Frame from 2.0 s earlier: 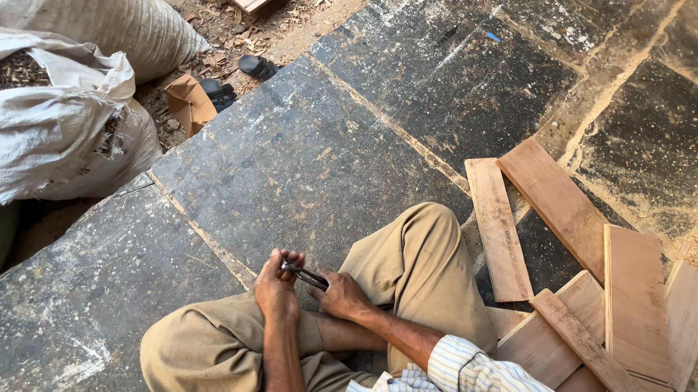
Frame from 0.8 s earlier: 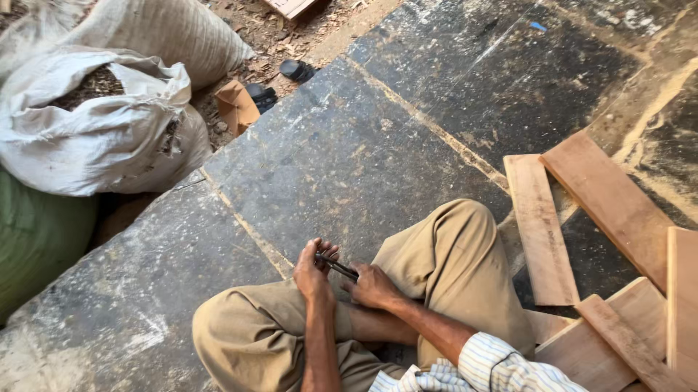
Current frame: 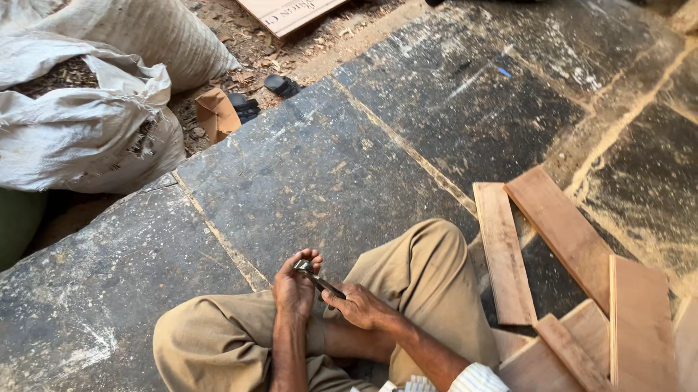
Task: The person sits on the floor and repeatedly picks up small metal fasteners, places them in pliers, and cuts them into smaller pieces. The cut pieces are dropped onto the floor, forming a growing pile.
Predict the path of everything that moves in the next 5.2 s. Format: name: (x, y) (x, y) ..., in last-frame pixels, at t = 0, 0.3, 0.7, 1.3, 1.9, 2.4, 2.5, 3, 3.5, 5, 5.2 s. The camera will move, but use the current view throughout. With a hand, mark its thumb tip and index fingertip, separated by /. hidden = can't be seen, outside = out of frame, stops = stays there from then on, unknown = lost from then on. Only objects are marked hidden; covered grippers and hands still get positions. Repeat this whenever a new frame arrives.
black metal pincers: (321, 282) (339, 264) (380, 224) (348, 221) (352, 239) (355, 251) (354, 254) (347, 268) (413, 224) (373, 259) (374, 261)
left hand: (295, 257)/(304, 255) (302, 249)/(308, 259) (239, 341)/(237, 337) outside outside outside outside outside (213, 256)/(207, 248) (322, 267)/(315, 254) (324, 268)/(316, 256)
right hand: (323, 294)/(325, 296) (341, 275)/(333, 282) (372, 233)/(364, 237) (350, 221)/(343, 232) (345, 257)/(348, 266) (343, 269)/(344, 269) (344, 271)/(345, 271) (337, 285)/(357, 268) (416, 239)/(413, 256) (391, 274)/(378, 258) (394, 275)/(390, 261)

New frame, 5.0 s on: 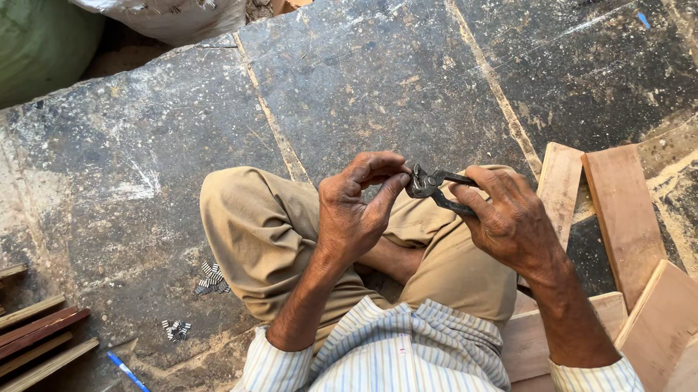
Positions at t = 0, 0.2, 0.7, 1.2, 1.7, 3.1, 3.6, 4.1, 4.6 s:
black metal pincers: (447, 189) (447, 192) (449, 201) (443, 224) (437, 227) (392, 214) (390, 201) (395, 185) (399, 178)
small corrugated metal fastener: (408, 170) (411, 171) (417, 179) (412, 202) (406, 202) (376, 175) (373, 174) (377, 163) (377, 158)
left hand: (404, 178)/(401, 162) (405, 180)/(401, 164) (411, 186)/(409, 169) (408, 206)/(405, 188) (399, 207)/(401, 199) (391, 182)/(384, 169) (373, 158)/(378, 163) (367, 160)/(377, 158) (368, 152)/(375, 154)
right hand: (459, 211)/(456, 190) (462, 213)/(466, 197) (466, 222)/(467, 207) (453, 243)/(466, 233) (448, 252)/(463, 241) (377, 223)/(388, 219) (393, 215)/(398, 220) (399, 201)/(403, 194) (403, 193)/(409, 187)

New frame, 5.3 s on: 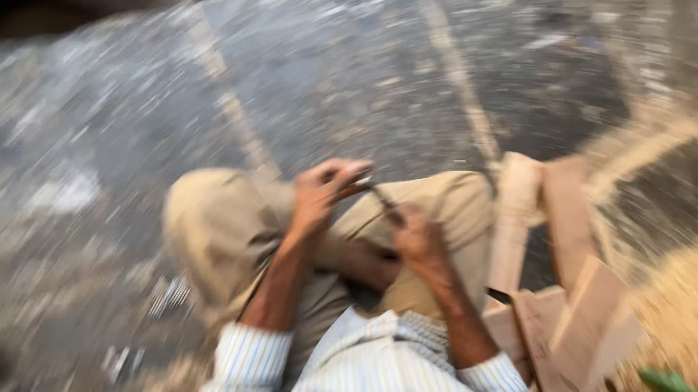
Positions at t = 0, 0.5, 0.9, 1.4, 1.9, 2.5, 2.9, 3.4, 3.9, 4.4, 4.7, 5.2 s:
black metal pincers: (382, 198) (364, 202) (351, 199) (343, 201) (343, 199) (346, 204) (350, 202) (347, 197) (348, 200) (351, 200) (353, 199) (346, 202)
small corrugated metal fastener: (363, 176) (348, 177) (340, 167) (339, 173) (337, 178) (333, 183) (343, 170) (339, 174) (336, 177) (345, 167) (344, 170) (344, 175)
left hand: (348, 166)/(358, 169) (338, 169)/(343, 168) (348, 179)/(342, 164) (347, 174)/(344, 161) (335, 164)/(339, 162) (328, 168)/(334, 173) (356, 177)/(351, 161) (342, 167)/(341, 156) (328, 164)/(331, 165) (353, 177)/(347, 162) (362, 176)/(358, 161) (338, 162)/(341, 165)
right hand: (389, 219)/(390, 213) (359, 212)/(373, 218) (338, 208)/(349, 217) (338, 208)/(342, 208) (340, 207)/(346, 207) (338, 211)/(350, 213) (338, 208)/(348, 214) (334, 208)/(347, 214) (337, 205)/(349, 207) (339, 206)/(350, 213) (341, 207)/(350, 208) (334, 208)/(341, 199)

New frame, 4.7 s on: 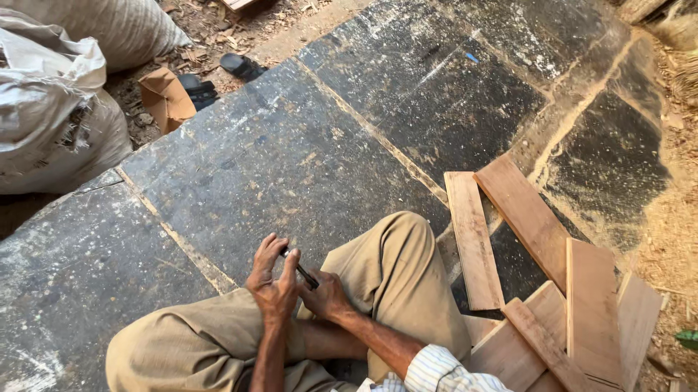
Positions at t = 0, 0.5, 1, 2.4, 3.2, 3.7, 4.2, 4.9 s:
black metal pincers: (305, 274) (301, 280) (304, 278) (301, 278) (300, 275) (305, 270) (294, 257) (317, 234)
left hand: (294, 256)/(284, 244) (273, 250)/(280, 250) (280, 251)/(288, 251) (277, 248)/(281, 243) (276, 245)/(280, 240) (269, 244)/(281, 244) (206, 276)/(220, 287) outside
right hand: (296, 288)/(308, 284) (290, 292)/(297, 279) (296, 292)/(309, 290) (295, 293)/(303, 281) (294, 289)/(304, 286) (310, 284)/(317, 292) (314, 257)/(289, 276) (306, 245)/(312, 248)

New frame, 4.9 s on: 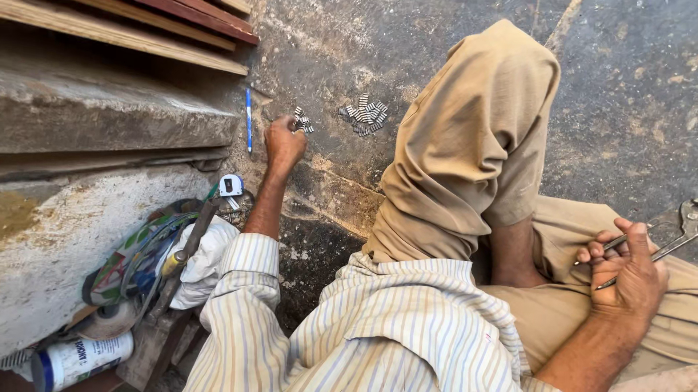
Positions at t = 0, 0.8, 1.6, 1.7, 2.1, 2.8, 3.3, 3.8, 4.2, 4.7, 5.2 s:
black metal pincers: (663, 237) (658, 228) (623, 211) (624, 210) (619, 217) (667, 254) (665, 291) (643, 289) (637, 292) (628, 292) (615, 291)
small corrugated metal fastener: hidden hidden (352, 127) (353, 127) (344, 124) hidden hidden (655, 253) (663, 265) (655, 267) (634, 263)
left hand: (297, 135)/(296, 121) (346, 120)/(343, 124) (357, 125)/(361, 118) (357, 126)/(360, 121) (350, 122)/(351, 119) (509, 124)/(521, 116) (538, 161)/(560, 139) (641, 246)/(674, 221) (645, 259)/(685, 240) (643, 262)/(684, 240) (627, 253)/(659, 234)
right hand: (642, 227)/(623, 229) (628, 216)/(621, 221) (600, 220)/(587, 235) (599, 220)/(587, 235) (599, 223)/(581, 236) (642, 276)/(658, 273) (673, 320)/outside (643, 317)/(674, 306) (636, 320)/(666, 310) (621, 324)/(651, 305) (604, 324)/(629, 299)

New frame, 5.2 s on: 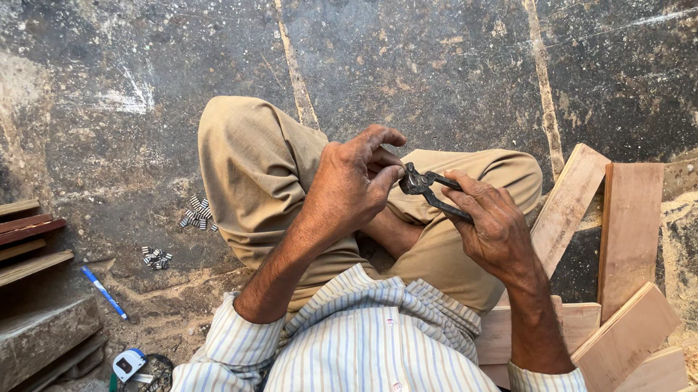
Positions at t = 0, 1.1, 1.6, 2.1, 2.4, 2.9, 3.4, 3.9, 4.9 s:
black metal pincers: (437, 189) (429, 193) (400, 177) (400, 178) (400, 179) (404, 180) (400, 175) stops
small corrugated metal fastener: (405, 170) (397, 166) (377, 152) (389, 143) (392, 143) (409, 146) (394, 149) (390, 148) (397, 149)
left hand: (395, 168)/(400, 140) (391, 162)/(395, 149) (376, 142)/(375, 132) (400, 154)/(396, 135) (405, 154)/(401, 134) (417, 150)/(416, 134) (391, 136)/(397, 136) (392, 138)/(395, 134) (391, 131)/(396, 133)
right hand: (453, 217)/(447, 189) (438, 216)/(442, 206) (398, 195)/(408, 191) (385, 187)/(399, 198) (385, 189)/(397, 200) (386, 189)/(394, 199) (389, 180)/(405, 191) stops

